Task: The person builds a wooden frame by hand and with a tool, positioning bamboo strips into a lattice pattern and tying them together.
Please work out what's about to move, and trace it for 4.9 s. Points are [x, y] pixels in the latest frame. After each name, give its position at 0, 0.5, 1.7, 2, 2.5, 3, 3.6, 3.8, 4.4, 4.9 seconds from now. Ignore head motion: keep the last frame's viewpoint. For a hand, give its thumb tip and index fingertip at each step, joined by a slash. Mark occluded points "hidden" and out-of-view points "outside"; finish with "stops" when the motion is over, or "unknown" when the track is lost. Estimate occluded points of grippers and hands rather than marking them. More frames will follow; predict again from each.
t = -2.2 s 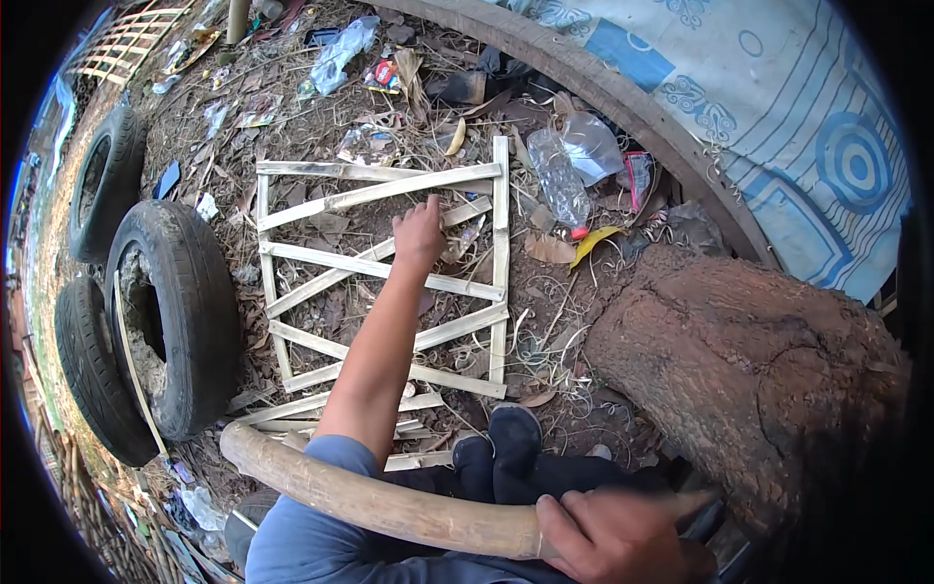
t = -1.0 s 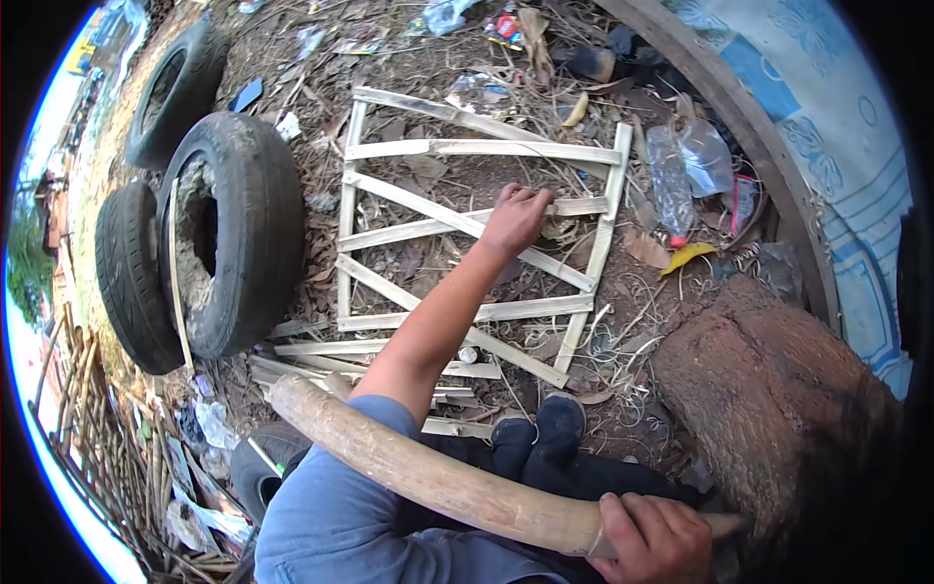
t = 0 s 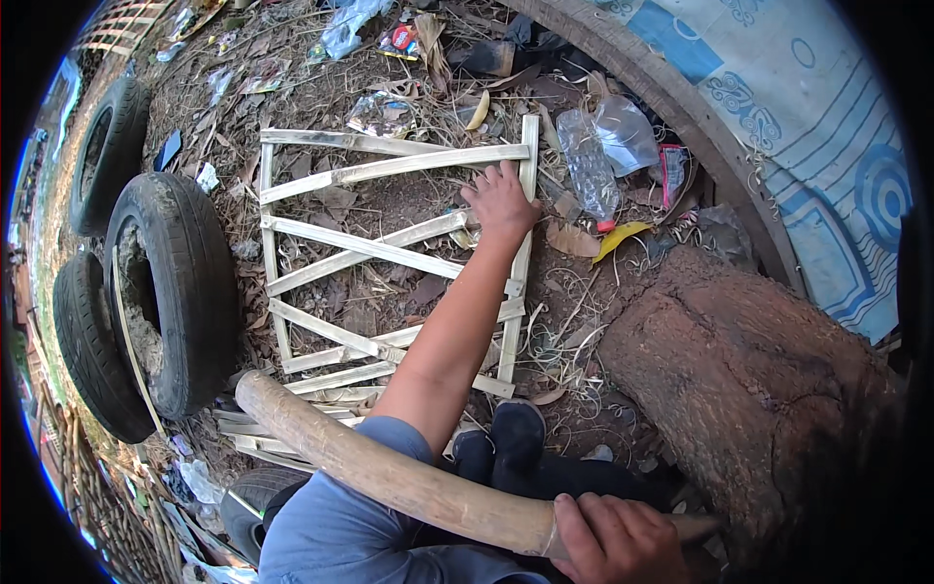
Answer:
thick bamboo pole mallet: [445, 499] [432, 497] [589, 306] [561, 327] [563, 313] stops
left hand: [537, 204]/[500, 167] [538, 201]/[506, 168] [391, 428]/[377, 391] [399, 417]/[386, 374] [440, 169]/[451, 124] [458, 164]/[455, 140] [490, 218]/[485, 197] [491, 218]/[484, 203] [489, 220]/[489, 191] [423, 364]/[418, 335]
right hand: [573, 530]/[578, 485] [570, 526]/[578, 482] [577, 341]/[604, 331] [559, 338]/[583, 319] [521, 237]/[536, 218] [523, 228]/[528, 216] [524, 229]/[526, 212] [524, 230]/[523, 212] [523, 231]/[523, 213] [526, 222]/[518, 229]

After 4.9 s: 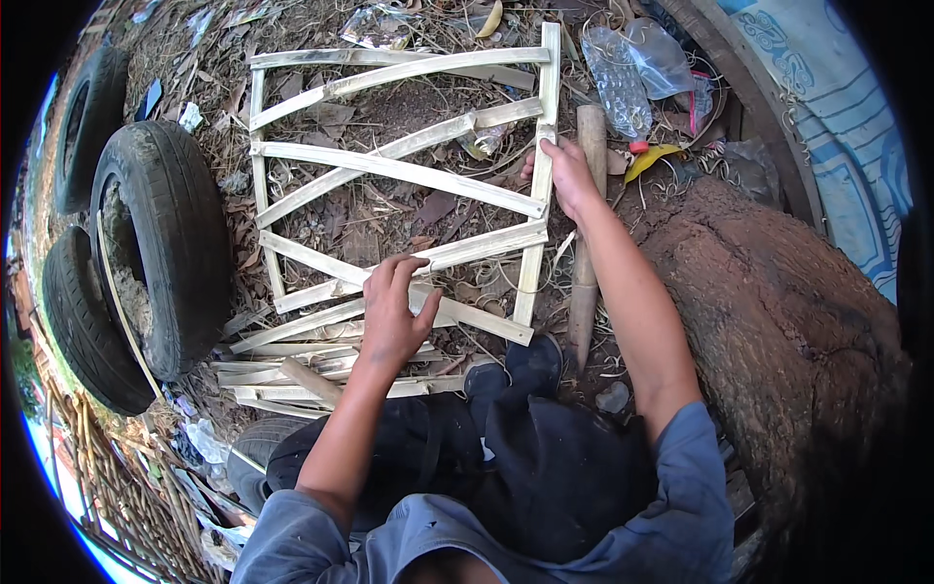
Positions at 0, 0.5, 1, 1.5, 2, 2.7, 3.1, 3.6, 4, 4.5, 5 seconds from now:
bamboo lattice frame: [401, 172] [407, 177] [398, 172] [385, 181] [350, 214] [405, 143] [396, 158] [389, 175] [382, 196] [376, 195] [369, 204]
left hand: [431, 291]/[425, 258] [472, 212]/[474, 198] [468, 264]/[470, 219] [352, 318]/[370, 319] [327, 306]/[334, 298] [310, 292]/[282, 261] [414, 364]/[396, 339] [428, 364]/[410, 339] [438, 349]/[430, 331] [433, 360]/[427, 347] [377, 338]/[369, 323]
right hand: [543, 138]/[533, 145] [536, 137]/[532, 154] [543, 154]/[535, 160] [560, 174]/[553, 181] [610, 238]/[603, 223] [463, 287]/[463, 301] [499, 290]/[497, 296] [526, 283]/[522, 292] [528, 289]/[522, 294] [528, 281]/[519, 285] [522, 290]/[515, 290]

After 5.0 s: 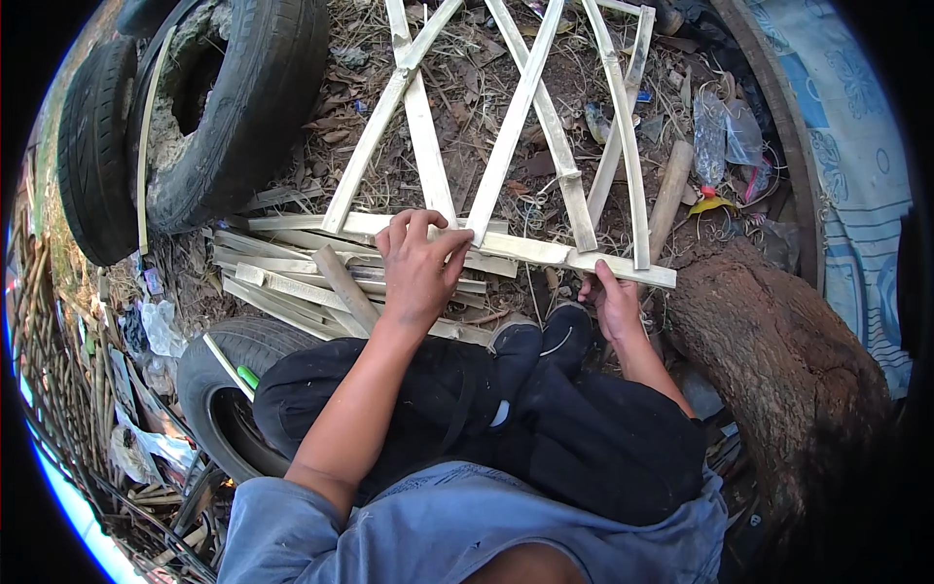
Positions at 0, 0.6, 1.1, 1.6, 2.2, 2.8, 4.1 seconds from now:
bamboo lattice frame: [511, 128] [500, 129] [490, 135] [487, 143] [498, 129] [509, 125] [482, 90]
left hand: [463, 252]/[466, 232] [525, 281]/[527, 243] [508, 286]/[497, 258] [499, 275]/[497, 245] [500, 272]/[501, 246] [495, 337]/[497, 289] [277, 207]/[252, 133]
right hand: [598, 262]/[589, 262] [585, 277]/[572, 277] [611, 321]/[622, 338] [584, 220]/[582, 228] [569, 226]/[575, 231] [566, 276]/[582, 242] [705, 272]/[713, 249]

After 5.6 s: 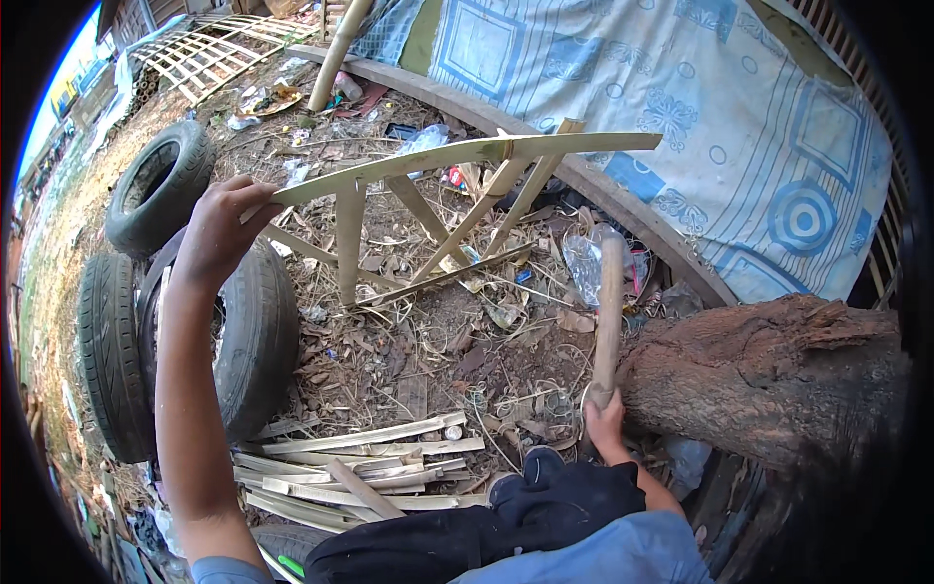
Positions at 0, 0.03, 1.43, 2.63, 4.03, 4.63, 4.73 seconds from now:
bamboo lattice frame: [423, 216] [427, 216] [415, 219] [422, 209] [443, 205] [494, 343] [480, 355]
thick bamboo pole mallet: [607, 343] [615, 340] [631, 244] [728, 203] [687, 217] [702, 374] [693, 375]
left hand: [272, 208]/[273, 194] [276, 209]/[277, 194] [303, 203]/[301, 191] [309, 186]/[308, 174] [318, 179]/[318, 177] [368, 433]/[373, 427] [372, 454]/[375, 449]
right hand: [586, 399]/[603, 389] [592, 393]/[610, 381] [633, 348]/[651, 302] [674, 315]/[679, 291] [648, 328]/[660, 306] [624, 458]/[644, 437] [621, 459]/[638, 440]

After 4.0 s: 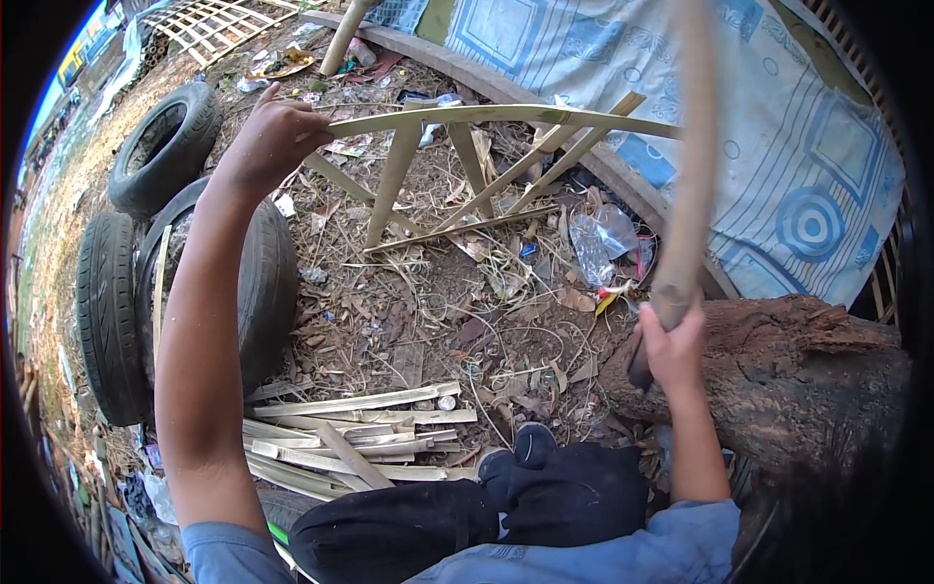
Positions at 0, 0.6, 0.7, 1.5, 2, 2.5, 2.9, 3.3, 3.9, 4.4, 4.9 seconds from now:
bamboo lattice frame: [450, 169] [491, 313] [475, 326] [455, 311] [455, 306] [448, 311] [453, 311] [451, 309] [455, 279] [457, 280] [445, 285]
thick bamboo pole mallet: [692, 204] [692, 363] [681, 363] [594, 383] [577, 396] [571, 398] [576, 400] [574, 398] [574, 387] stops
left hand: [325, 137]/[326, 134] [359, 398]/[364, 391] [361, 420]/[364, 415] [396, 396]/[404, 381] [501, 378]/[507, 370] [489, 380]/[493, 376] [473, 400]/[503, 374] [476, 395]/[505, 374] [479, 377]/[500, 359] [484, 379]/[496, 362] [460, 389]/[475, 373]
right hand: [648, 309]/[660, 288] [613, 442]/[634, 424] [609, 444]/[627, 426] [581, 438]/[599, 427] [570, 444]/[590, 433] [570, 441]/[589, 429] [565, 447]/[582, 438] [565, 447]/[582, 438] [558, 411]/[572, 395] [532, 379]/[548, 358] [556, 354]/[547, 364]

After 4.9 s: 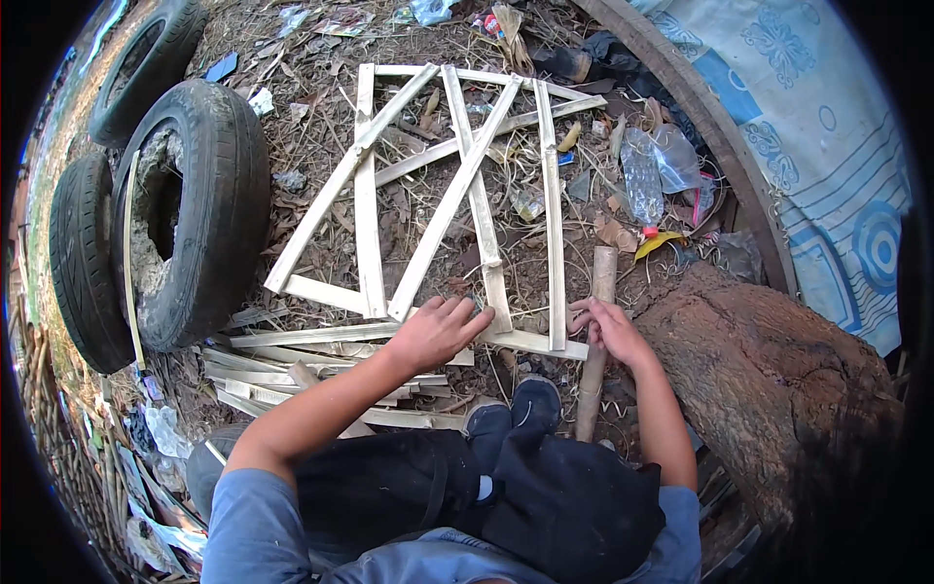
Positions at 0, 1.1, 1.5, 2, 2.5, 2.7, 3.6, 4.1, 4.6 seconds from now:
bamboo lattice frame: [455, 193] [396, 112] [428, 157] [447, 201] [464, 189] [462, 190] [449, 193] stops
left hand: [461, 331]/[482, 313] [355, 313]/[342, 296] [392, 332]/[394, 318] [458, 322]/[463, 316] [460, 319]/[467, 309] [462, 330]/[466, 307] [448, 325]/[450, 302] [451, 347]/[452, 310] [431, 438]/[432, 401]
right hand: [588, 301]/[575, 309] [448, 95]/[440, 91] [563, 146]/[540, 138] [554, 206]/[536, 218] [533, 262]/[534, 254] [533, 278]/[540, 260] [541, 289]/[553, 274] [540, 286]/[559, 261] [523, 312]/[520, 293]

